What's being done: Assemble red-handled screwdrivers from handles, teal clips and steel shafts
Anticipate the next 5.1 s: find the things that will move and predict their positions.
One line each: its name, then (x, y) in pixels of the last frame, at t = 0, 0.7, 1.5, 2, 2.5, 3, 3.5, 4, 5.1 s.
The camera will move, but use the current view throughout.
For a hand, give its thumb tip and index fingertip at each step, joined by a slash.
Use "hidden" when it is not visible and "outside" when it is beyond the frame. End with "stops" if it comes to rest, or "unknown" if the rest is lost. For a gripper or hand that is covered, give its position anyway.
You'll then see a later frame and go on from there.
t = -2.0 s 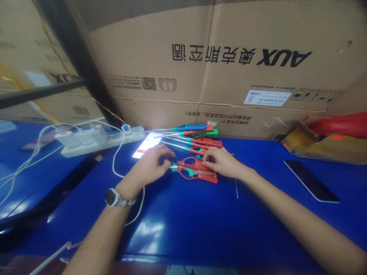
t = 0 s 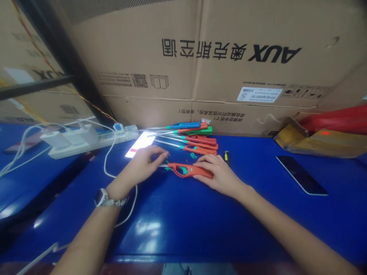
red-handled tool with steel shaft: (188, 171) (187, 171) (188, 171) (188, 171) (187, 169) (192, 158) (185, 160) (181, 170) (181, 161)
small teal collar: (193, 155) (193, 155) (193, 155) (193, 155) (193, 155) (193, 155) (193, 155) (193, 155) (218, 140)
left hand: (169, 154)/(169, 157) (169, 170)/(175, 164) (183, 178)/(181, 167) (185, 178)/(181, 168) (184, 172)/(183, 168) (172, 148)/(161, 136) (177, 131)/(185, 143) (178, 134)/(179, 145) (183, 161)/(176, 168)
right hand: (195, 176)/(192, 167) (193, 177)/(191, 168) (192, 177)/(189, 168) (193, 176)/(194, 171) (193, 175)/(194, 172) (197, 165)/(201, 165) (184, 169)/(189, 173) (186, 165)/(189, 176) (219, 134)/(216, 137)

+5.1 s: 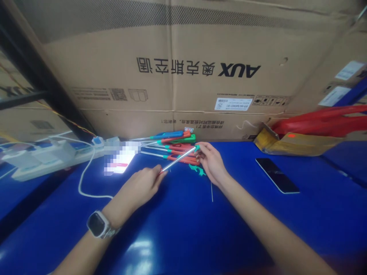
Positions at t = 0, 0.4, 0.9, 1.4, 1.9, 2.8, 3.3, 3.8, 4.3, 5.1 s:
red-handled tool with steel shaft: (162, 173) (162, 174) (163, 174) (163, 174) (166, 171) (165, 174) (166, 173) (152, 164) (134, 178) (168, 169)
small teal collar: (197, 149) (193, 154) (193, 154) (194, 154) (172, 166) (167, 170) (164, 172) (152, 161) (154, 160) (158, 157)
left hand: (165, 173)/(158, 181) (165, 174)/(159, 181) (165, 174)/(159, 181) (165, 174)/(160, 180) (167, 173)/(166, 164) (165, 175)/(167, 161) (168, 176)/(169, 161) (160, 162)/(157, 167) (137, 145)/(142, 154) (160, 153)/(161, 155)
right hand: (198, 144)/(197, 146) (191, 150)/(193, 152) (190, 152)/(193, 154) (188, 154)/(190, 157) (169, 166)/(172, 167) (167, 165)/(174, 169) (161, 170)/(167, 172) (172, 168)/(175, 168) (158, 182)/(161, 183) (164, 184)/(167, 173)

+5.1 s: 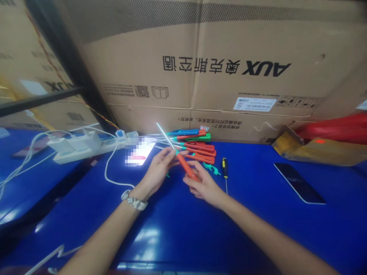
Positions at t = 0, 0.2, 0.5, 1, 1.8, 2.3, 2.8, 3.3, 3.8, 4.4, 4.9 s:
red-handled tool with steel shaft: (185, 164) (186, 164) (187, 165) (193, 166) (192, 164) (193, 164) (195, 164) (190, 164) (185, 162) (194, 165) (195, 165)
black and yellow screwdriver: (225, 171) (225, 171) (225, 171) (225, 171) (225, 171) (225, 171) (225, 169) (204, 147) (200, 152) (217, 148) (217, 148)
left hand: (179, 148)/(179, 150) (179, 151)/(180, 151) (179, 151)/(181, 152) (155, 221)/(142, 244) (185, 154)/(185, 153) (187, 154)/(189, 155) (188, 160)/(192, 160) (178, 160)/(182, 162) (176, 159)/(181, 159) (189, 165)/(189, 165) (189, 164)/(189, 165)
right hand: (182, 178)/(184, 168) (182, 179)/(184, 169) (183, 176)/(189, 171) (193, 177)/(200, 155) (207, 162)/(204, 157) (214, 168)/(207, 165) (223, 171)/(228, 174) (198, 153)/(206, 154) (191, 157)/(193, 155) (207, 149)/(211, 148) (207, 148)/(210, 148)

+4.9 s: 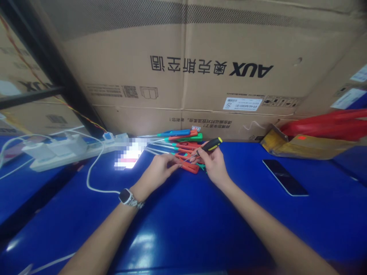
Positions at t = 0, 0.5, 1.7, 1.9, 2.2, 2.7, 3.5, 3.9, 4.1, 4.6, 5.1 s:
red-handled tool with steel shaft: (187, 166) (187, 167) (175, 172) (176, 172) (176, 173) (176, 172) (179, 175) (180, 174) (179, 174) stops
black and yellow screwdriver: (208, 147) (217, 141) (207, 146) (204, 145) (196, 147) (190, 146) (188, 146) (189, 147) (192, 147) (193, 145) (190, 147)
left hand: (181, 165)/(181, 166) (194, 173)/(197, 163) (184, 175)/(186, 170) (185, 175)/(186, 169) (186, 175)/(187, 169) (185, 175)/(186, 169) (188, 164)/(189, 168) (188, 165)/(192, 169) (188, 169)/(191, 162) (186, 176)/(186, 171) (185, 176)/(182, 175)
right hand: (198, 148)/(202, 148) (205, 143)/(209, 139) (198, 148)/(201, 146) (193, 149)/(196, 146) (188, 152)/(189, 148) (181, 154)/(182, 149) (179, 153)/(187, 153) (186, 156)/(182, 152) (184, 157)/(186, 155) (184, 153)/(182, 148) (177, 153)/(185, 151)

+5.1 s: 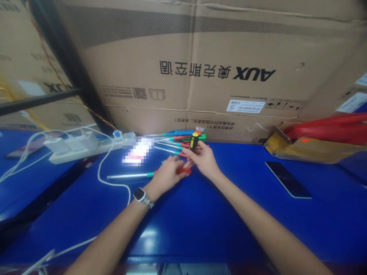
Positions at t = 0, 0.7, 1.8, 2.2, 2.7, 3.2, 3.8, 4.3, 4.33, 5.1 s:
red-handled tool with steel shaft: (180, 171) (180, 171) (180, 172) (181, 172) (180, 172) (181, 172) (181, 171) (181, 172) (181, 172) (180, 158)
black and yellow screwdriver: (194, 144) (195, 142) (195, 142) (197, 145) (196, 143) (193, 144) (197, 142) (198, 145) (199, 145) (200, 171)
left hand: (188, 173)/(185, 172) (188, 173)/(184, 172) (188, 174)/(187, 170) (189, 174)/(187, 170) (188, 174)/(186, 170) (188, 174)/(187, 170) (189, 175)/(187, 170) (189, 174)/(187, 170) (189, 174)/(187, 170) (180, 162)/(183, 156)
right hand: (182, 150)/(189, 149) (189, 150)/(186, 148) (189, 149)/(189, 151) (182, 149)/(188, 149) (186, 149)/(189, 151) (189, 151)/(187, 156) (191, 148)/(188, 147) (186, 150)/(187, 146) (186, 150)/(188, 146) (193, 171)/(202, 179)

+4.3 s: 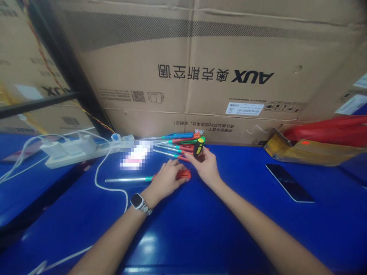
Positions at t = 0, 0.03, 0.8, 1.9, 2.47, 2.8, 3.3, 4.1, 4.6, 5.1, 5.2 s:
red-handled tool with steel shaft: (181, 176) (181, 176) (179, 162) (196, 154) (191, 153) (195, 153) stops
black and yellow screwdriver: (198, 149) (198, 149) (199, 175) (192, 181) stops
teal plastic clips bunch: hidden hidden hidden (206, 171) (206, 171) (207, 170) (199, 172) (187, 165) (183, 162) (177, 163) (176, 162)
left hand: (188, 178)/(187, 174) (188, 178)/(187, 174) (180, 166)/(182, 160) (188, 157)/(195, 155) (175, 158)/(180, 158) (167, 167)/(168, 164) (172, 169)/(177, 167) (174, 165)/(176, 161) stops
right hand: (185, 154)/(187, 150) (186, 154)/(187, 150) (192, 175)/(202, 183) (204, 159)/(200, 151) (198, 157)/(196, 149) (205, 170)/(204, 167) (198, 175)/(195, 171) (192, 166)/(186, 165) (189, 169)/(184, 168) (188, 169)/(178, 169) (187, 169)/(176, 169)

